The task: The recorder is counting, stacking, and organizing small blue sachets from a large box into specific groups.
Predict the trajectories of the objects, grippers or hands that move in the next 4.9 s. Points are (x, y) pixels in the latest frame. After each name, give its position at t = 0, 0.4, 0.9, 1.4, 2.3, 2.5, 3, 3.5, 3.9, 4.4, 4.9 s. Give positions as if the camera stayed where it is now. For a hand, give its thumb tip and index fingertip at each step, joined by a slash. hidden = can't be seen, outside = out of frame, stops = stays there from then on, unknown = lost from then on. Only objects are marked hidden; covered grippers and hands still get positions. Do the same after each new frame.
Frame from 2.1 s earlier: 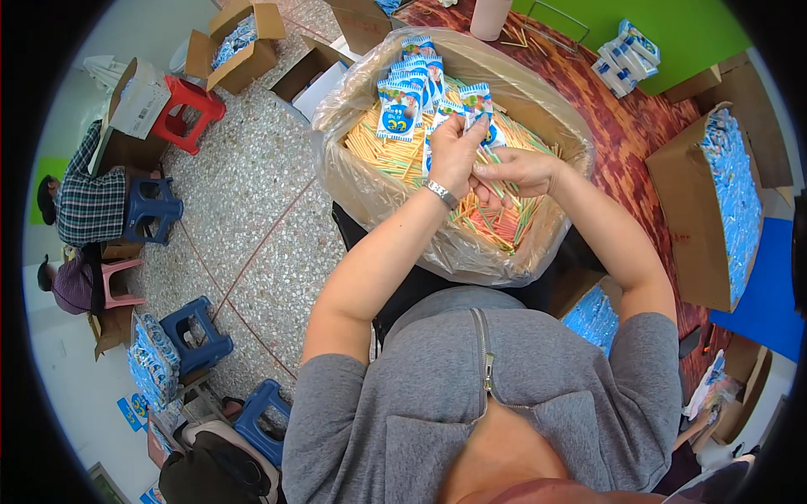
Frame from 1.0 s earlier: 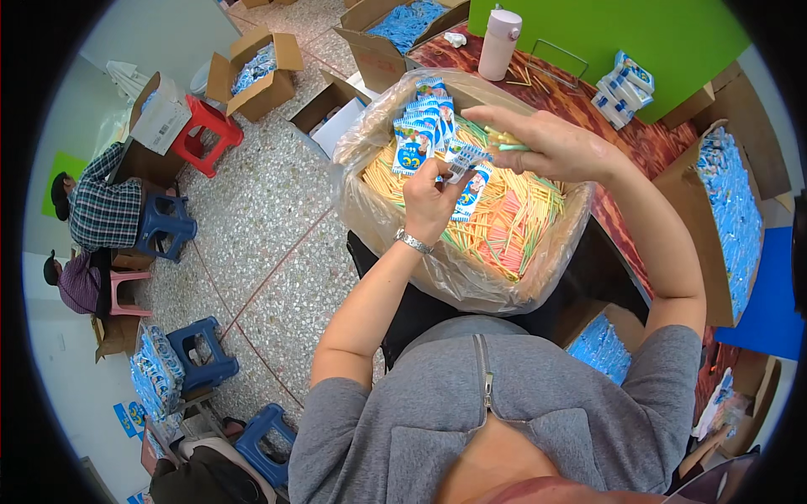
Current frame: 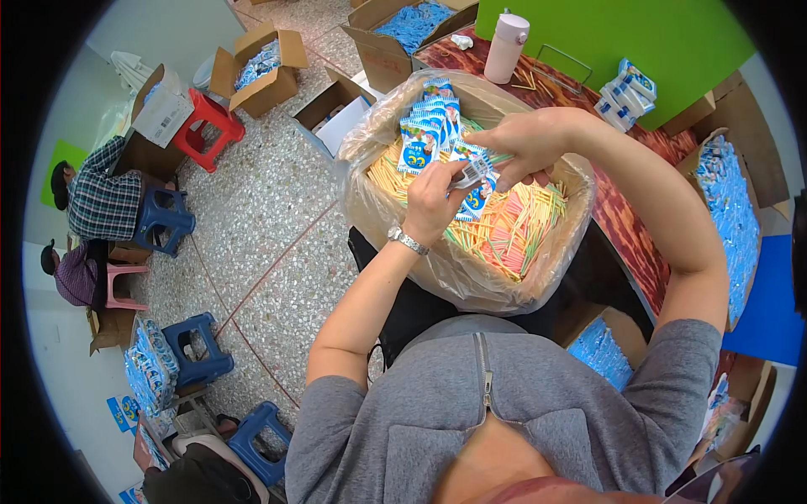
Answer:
blue and white candy sachet: (470, 171) (457, 159) (420, 149) (419, 149) (411, 147) stops
blue and white candy sachet: (479, 197) (479, 197) (479, 197) (495, 192) (490, 161) (487, 162) (483, 150) (499, 145) (484, 143) (456, 126) (442, 127)
bunch of colored candy straws: hidden hidden hidden hidden hidden (516, 179) (519, 166) (504, 209) (529, 179) (502, 188) (513, 162)
left hand: (474, 184)/(464, 166) (464, 172)/(458, 159) (413, 154)/(409, 147) (419, 137)/(401, 121) (482, 177)/(464, 182) (481, 181)/(464, 185) (484, 168)/(472, 172) (501, 152)/(495, 161) (485, 161)/(467, 169) (464, 142)/(450, 152) (453, 132)/(450, 144)
right hand: (506, 190)/(473, 143) (476, 166)/(446, 105) (481, 158)/(478, 139) (496, 181)/(500, 175) (514, 184)/(527, 178) (508, 188)/(524, 185) (526, 177)/(529, 175) (492, 209)/(488, 222) (519, 180)/(518, 190) (488, 172)/(490, 191) (519, 145)/(498, 158)

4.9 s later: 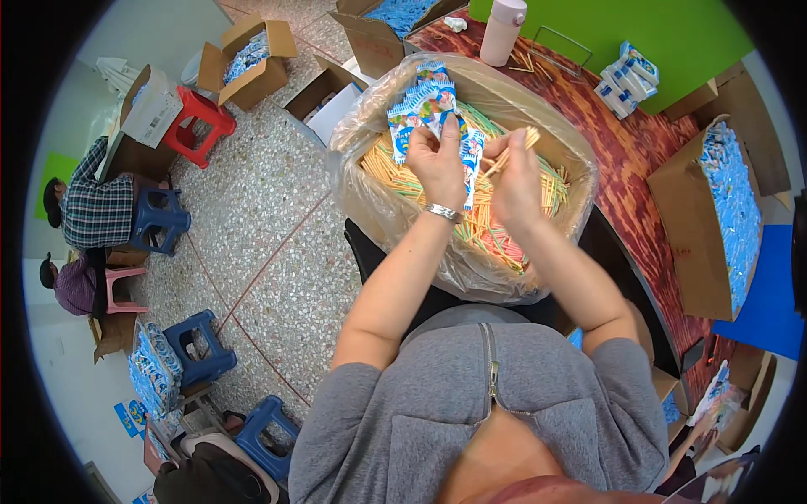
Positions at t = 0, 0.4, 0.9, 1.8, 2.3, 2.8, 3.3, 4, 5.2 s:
blue and white candy sachet: (439, 113) (453, 123) (462, 155) (437, 127) (407, 135) (418, 135) stops
blue and white candy sachet: (468, 183) (468, 183) (468, 183) (468, 183) (468, 183) (451, 168) (449, 177) (451, 171) (496, 145)
bunch of colored candy straws: (514, 149) (521, 132) (493, 139) hidden hidden hidden hidden hidden hidden
left hand: (451, 117)/(448, 130) (465, 138)/(446, 150) (457, 165)/(451, 154) (447, 150)/(438, 136) (388, 132)/(383, 131) (431, 162)/(423, 140) (436, 168)/(432, 143) (438, 166)/(428, 155) (477, 154)/(472, 157)
right hand: (521, 131)/(499, 144) (505, 139)/(509, 149) (506, 154)/(520, 134) (458, 138)/(449, 117) (457, 165)/(470, 155) (470, 146)/(468, 141) (449, 170)/(456, 158) (446, 165)/(451, 149) (485, 129)/(485, 128)

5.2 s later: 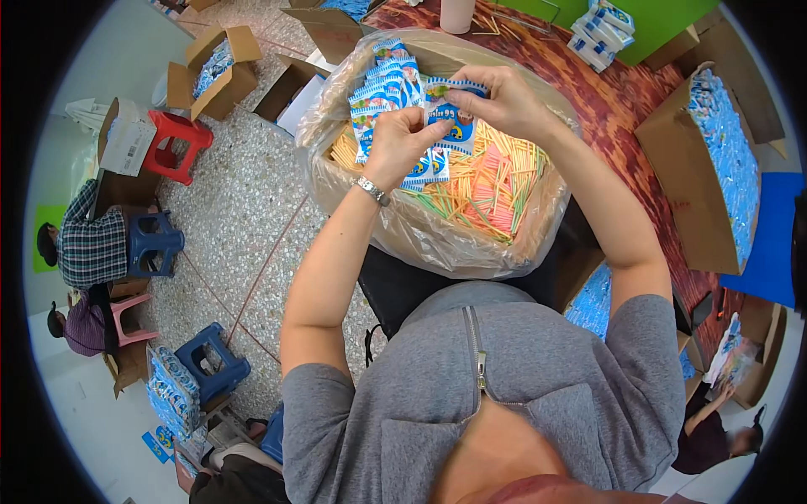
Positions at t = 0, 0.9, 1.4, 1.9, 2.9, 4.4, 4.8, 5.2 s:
blue and white candy sachet: (451, 113) (446, 115) (453, 119) (456, 120) (456, 73) (445, 119) (449, 119) (458, 124)
bunch of colored candy straws: hidden hidden (503, 134) (504, 132) (506, 138) (468, 99) (467, 108) (468, 110)
left hand: (446, 127)/(443, 131) (454, 130)/(427, 138) (458, 137)/(432, 143) (460, 140)/(435, 144) (468, 78)/(469, 86) (451, 132)/(432, 134) (452, 132)/(434, 132) (462, 142)/(442, 140)
right hand: (449, 100)/(449, 99) (499, 130)/(505, 125) (498, 147)/(515, 141) (498, 145)/(514, 138) (500, 137)/(501, 152) (487, 109)/(497, 92) (480, 116)/(489, 97) (468, 86)/(459, 59)

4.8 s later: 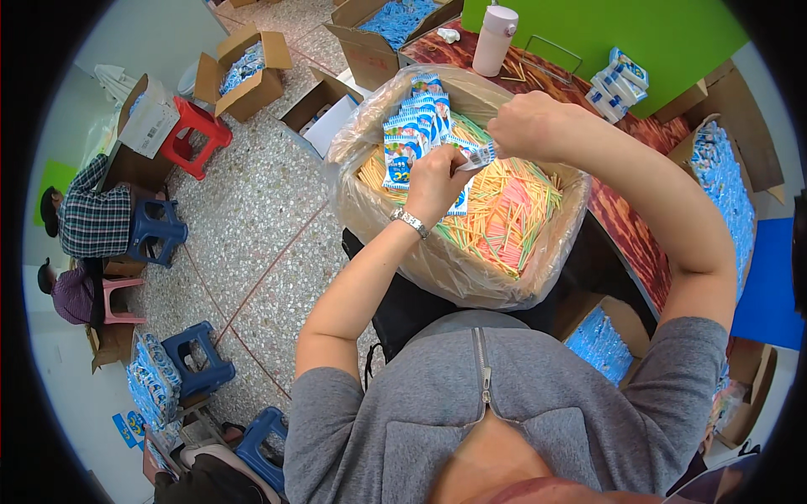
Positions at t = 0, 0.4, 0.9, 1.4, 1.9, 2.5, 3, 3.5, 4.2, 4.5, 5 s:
blue and white candy sachet: (477, 157) (484, 163) (488, 167) (483, 171) (485, 171) (486, 171) (490, 173) (503, 170) (505, 175) (499, 176) (482, 165)
left hand: (476, 169)/(460, 167) (484, 180)/(466, 176) (485, 185)/(469, 183) (483, 183)/(465, 180) (489, 184)/(471, 182) (488, 186)/(472, 181) (493, 185)/(478, 179) (496, 182)/(482, 181) (486, 186)/(480, 181) (485, 185)/(477, 180) (469, 177)/(464, 174)
right hand: (506, 158)/(514, 141) (501, 130)/(495, 104) (516, 89)/(496, 77) (484, 132)/(472, 110) (502, 100)/(491, 70) (499, 111)/(481, 76) (502, 106)/(491, 70) (553, 98)/(549, 77) (548, 103)/(545, 79) (517, 112)/(512, 85) (493, 152)/(486, 126)

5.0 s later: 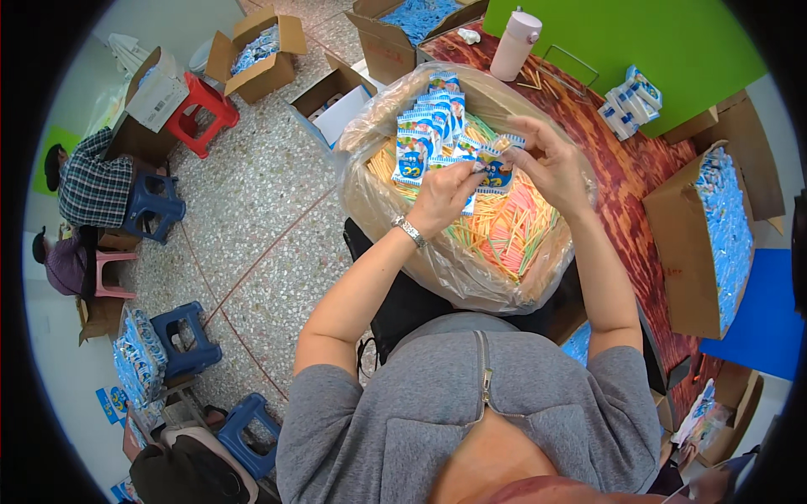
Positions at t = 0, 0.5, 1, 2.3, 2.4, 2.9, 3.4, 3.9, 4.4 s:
blue and white candy sachet: (497, 166) (417, 145) (409, 148) (404, 155) stops
blue and white candy sachet: (449, 169) (449, 169) (457, 179) (522, 170) (518, 170) (503, 171) (506, 174) (513, 175) (523, 137)
bunch of colored candy straws: hidden hidden hidden hidden hidden (549, 199) (546, 198) (544, 197) (531, 189)
left hand: (481, 177)/(476, 174) (430, 182)/(420, 174) (422, 177)/(410, 167) (499, 190)/(473, 194) (499, 192)/(473, 195) (505, 194)/(483, 193) (509, 197)/(485, 198) (511, 198)/(488, 199) (510, 134)/(510, 136)
right hand: (508, 155)/(504, 128) (424, 139)/(424, 133) (446, 170)/(456, 158) (545, 211)/(560, 201) (544, 212)/(560, 202) (553, 197)/(559, 193) (553, 196)/(554, 191) (548, 188)/(552, 188) (527, 200)/(527, 209)

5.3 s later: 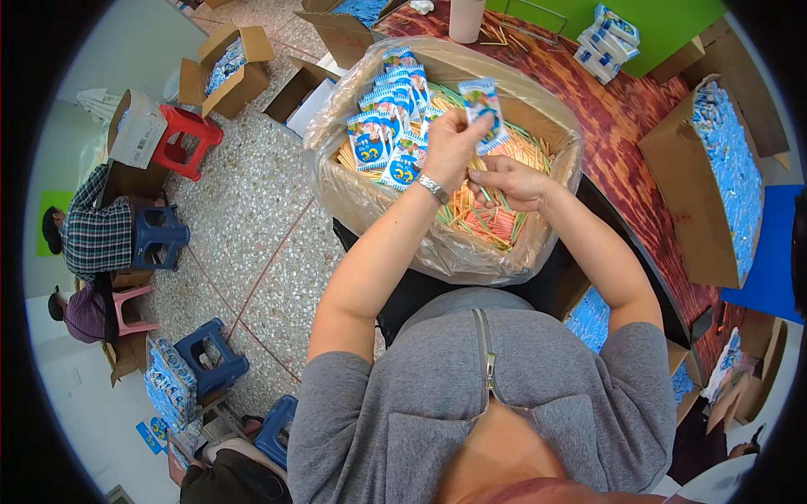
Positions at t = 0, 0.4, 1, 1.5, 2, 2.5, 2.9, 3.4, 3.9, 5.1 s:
blue and white candy sachet: (483, 113) (448, 118) (440, 122) (443, 130) (447, 132) (456, 137) (449, 130) (448, 129) (416, 116) (366, 121)
bunch of colored candy straws: (487, 183) (502, 123) (480, 118) (476, 118) (475, 122) (480, 124) (478, 128) hidden hidden hidden
left hand: (487, 117)/(486, 119) (459, 135)/(436, 141) (445, 138)/(424, 134) (444, 143)/(428, 138) (452, 152)/(432, 149) (445, 153)/(433, 150) (449, 152)/(440, 146) (452, 141)/(445, 141) (406, 134)/(406, 137) (349, 118)/(362, 117)
right hand: (472, 171)/(465, 178) (502, 142)/(484, 132) (499, 134)/(463, 102) (494, 129)/(456, 95) (489, 130)/(456, 103) (494, 135)/(464, 108) (491, 141)/(454, 109) (484, 105)/(457, 62) (434, 124)/(410, 83) (378, 113)/(374, 95)

